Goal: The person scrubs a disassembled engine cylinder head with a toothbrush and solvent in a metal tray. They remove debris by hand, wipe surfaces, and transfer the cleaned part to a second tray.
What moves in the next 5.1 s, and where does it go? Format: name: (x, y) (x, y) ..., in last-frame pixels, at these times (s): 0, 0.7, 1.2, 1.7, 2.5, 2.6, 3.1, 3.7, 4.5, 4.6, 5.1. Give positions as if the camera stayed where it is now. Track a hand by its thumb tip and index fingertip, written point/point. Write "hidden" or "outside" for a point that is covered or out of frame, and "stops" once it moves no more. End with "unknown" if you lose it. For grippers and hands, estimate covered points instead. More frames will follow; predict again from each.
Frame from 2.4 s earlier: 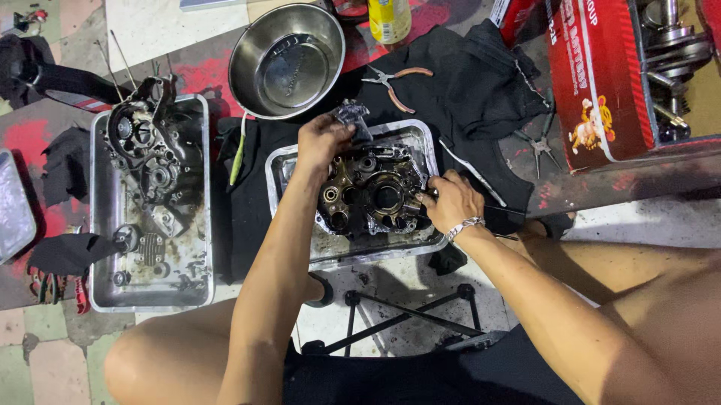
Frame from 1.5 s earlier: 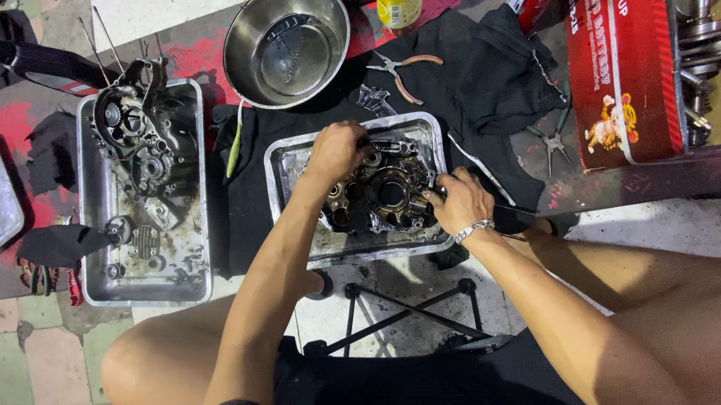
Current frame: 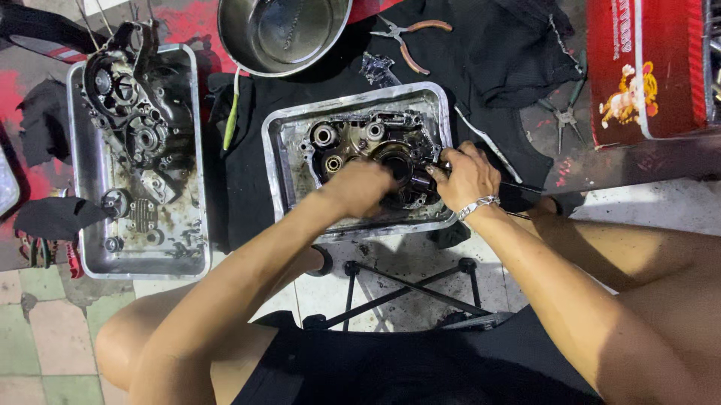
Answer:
left hand: (383, 202)/(388, 188) (376, 203)/(392, 194) (381, 196)/(386, 198) (336, 211)/(341, 196) (390, 174)/(391, 157) (406, 212)/(403, 193) (416, 218)/(408, 196) (407, 217)/(407, 200) (388, 129)/(373, 118) (382, 96)/(376, 76) (379, 211)/(395, 198)

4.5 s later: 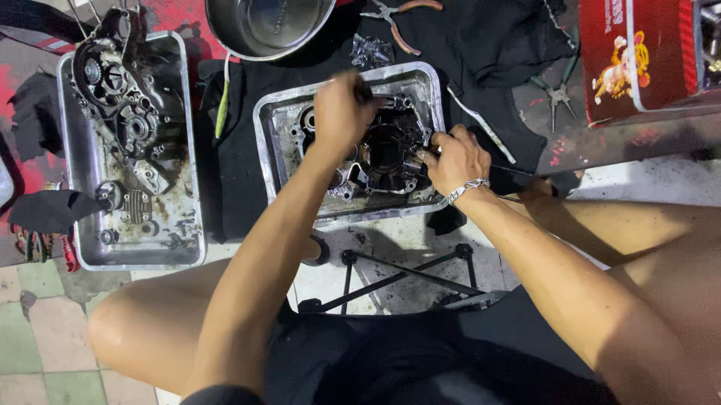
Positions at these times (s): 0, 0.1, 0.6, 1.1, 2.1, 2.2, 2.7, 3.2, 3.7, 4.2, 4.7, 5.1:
left hand: (377, 106)/(361, 95) (370, 72)/(363, 52) (369, 190)/(386, 177) (380, 198)/(382, 181) (377, 184)/(376, 171) (377, 185)/(375, 172) (376, 184)/(373, 171) (364, 66)/(352, 52) (354, 110)/(354, 101) (343, 116)/(351, 101) (340, 101)/(345, 89) (346, 126)/(345, 120)
right hand: (420, 157)/(433, 145) (422, 155)/(435, 143) (423, 155)/(434, 144) (429, 180)/(435, 147) (413, 186)/(404, 178) (414, 184)/(409, 180) (412, 188)/(403, 177) (415, 66)/(420, 57) (390, 107)/(397, 95) (393, 112)/(399, 101) stops

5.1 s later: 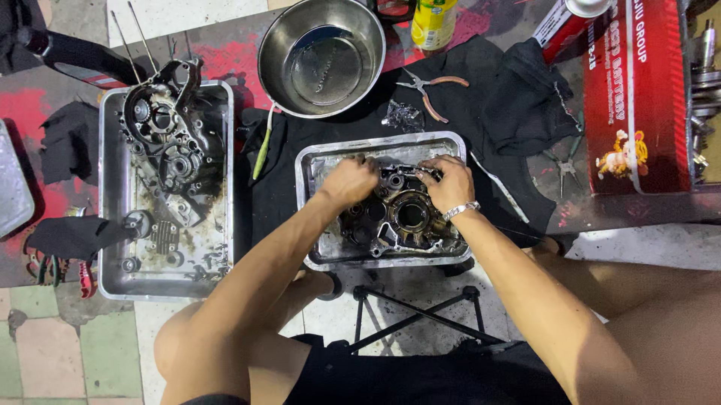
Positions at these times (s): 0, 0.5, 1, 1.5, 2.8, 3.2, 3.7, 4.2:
left hand: (368, 178)/(366, 171) (359, 178)/(369, 162) (367, 139)/(364, 124) (359, 179)/(358, 173) (338, 199)/(333, 197) (347, 199)/(345, 204) (336, 201)/(332, 204) (326, 202)/(320, 203)

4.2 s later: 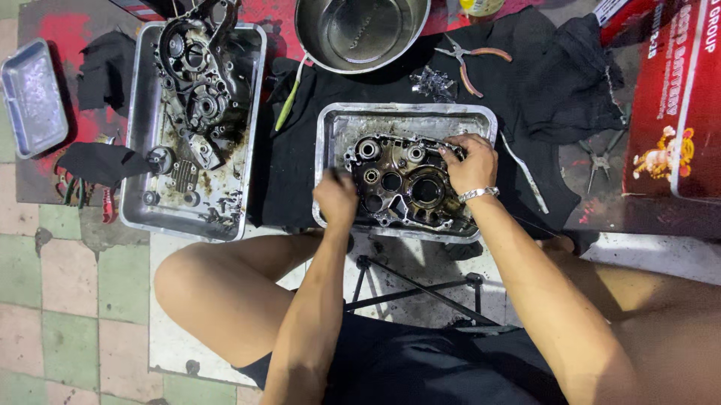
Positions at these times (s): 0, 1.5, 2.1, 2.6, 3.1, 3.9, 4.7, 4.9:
left hand: (343, 169)/(337, 169) (414, 100)/(406, 91) (352, 161)/(344, 147) (359, 151)/(343, 145) (357, 148)/(348, 143) (354, 148)/(354, 146) (353, 154)/(353, 144) (343, 154)/(338, 144)
right hand: (440, 151)/(448, 144) (444, 156)/(451, 144) (445, 154)/(450, 144) (444, 154)/(450, 145) (444, 158)/(453, 141) (384, 217)/(392, 211) (388, 221)/(391, 218) (418, 193)/(420, 190)

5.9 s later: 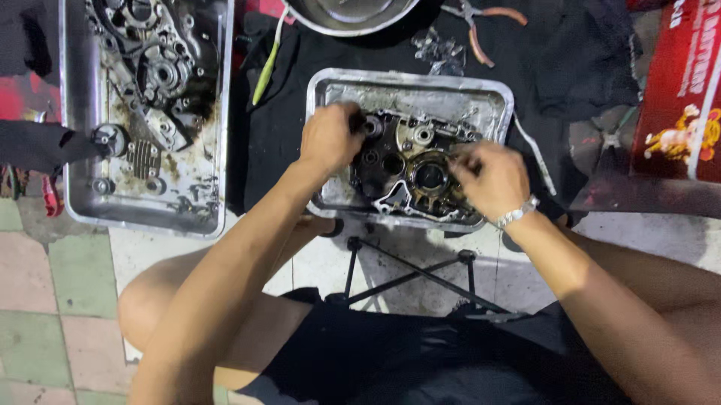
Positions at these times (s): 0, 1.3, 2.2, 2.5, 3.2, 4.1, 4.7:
white toothbrush: (536, 152) (536, 152) (536, 152) (536, 152) (536, 152) (484, 166) (474, 171)
left hand: (360, 137)/(360, 121) (395, 211)/(399, 205) (353, 99)/(349, 87) (348, 80)/(344, 70) (388, 131)/(386, 111) (408, 182)/(418, 152) (408, 183)/(408, 151)
right hand: (454, 167)/(460, 160) (448, 226)/(442, 216) (451, 228)/(442, 213) (451, 228)/(441, 213) (491, 185)/(498, 176) (519, 185)/(501, 169) (503, 193)/(488, 172)

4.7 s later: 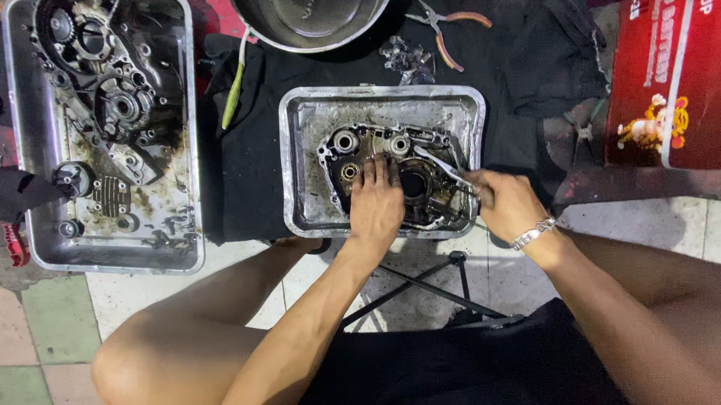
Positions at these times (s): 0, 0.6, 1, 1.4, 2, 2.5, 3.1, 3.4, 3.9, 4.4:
white toothbrush: (454, 173) (453, 212) (434, 220) (447, 199) (455, 220) (415, 226) (394, 197) (368, 191) (380, 182) (396, 175)
left hand: (389, 192)/(385, 160) (393, 191)/(390, 161) (393, 192)/(389, 163) (392, 191)/(389, 160) (387, 195)/(389, 165) (339, 193)/(334, 184) (336, 195)/(335, 187) (338, 192)/(333, 186) stops
right hand: (485, 193)/(467, 173) (452, 259)/(459, 229) (427, 259)/(438, 236) (445, 240)/(453, 211) (458, 257)/(461, 236) (421, 254)/(421, 236) (427, 210)/(403, 195) (404, 212)/(379, 192) (420, 203)/(400, 186) (431, 201)/(408, 176)

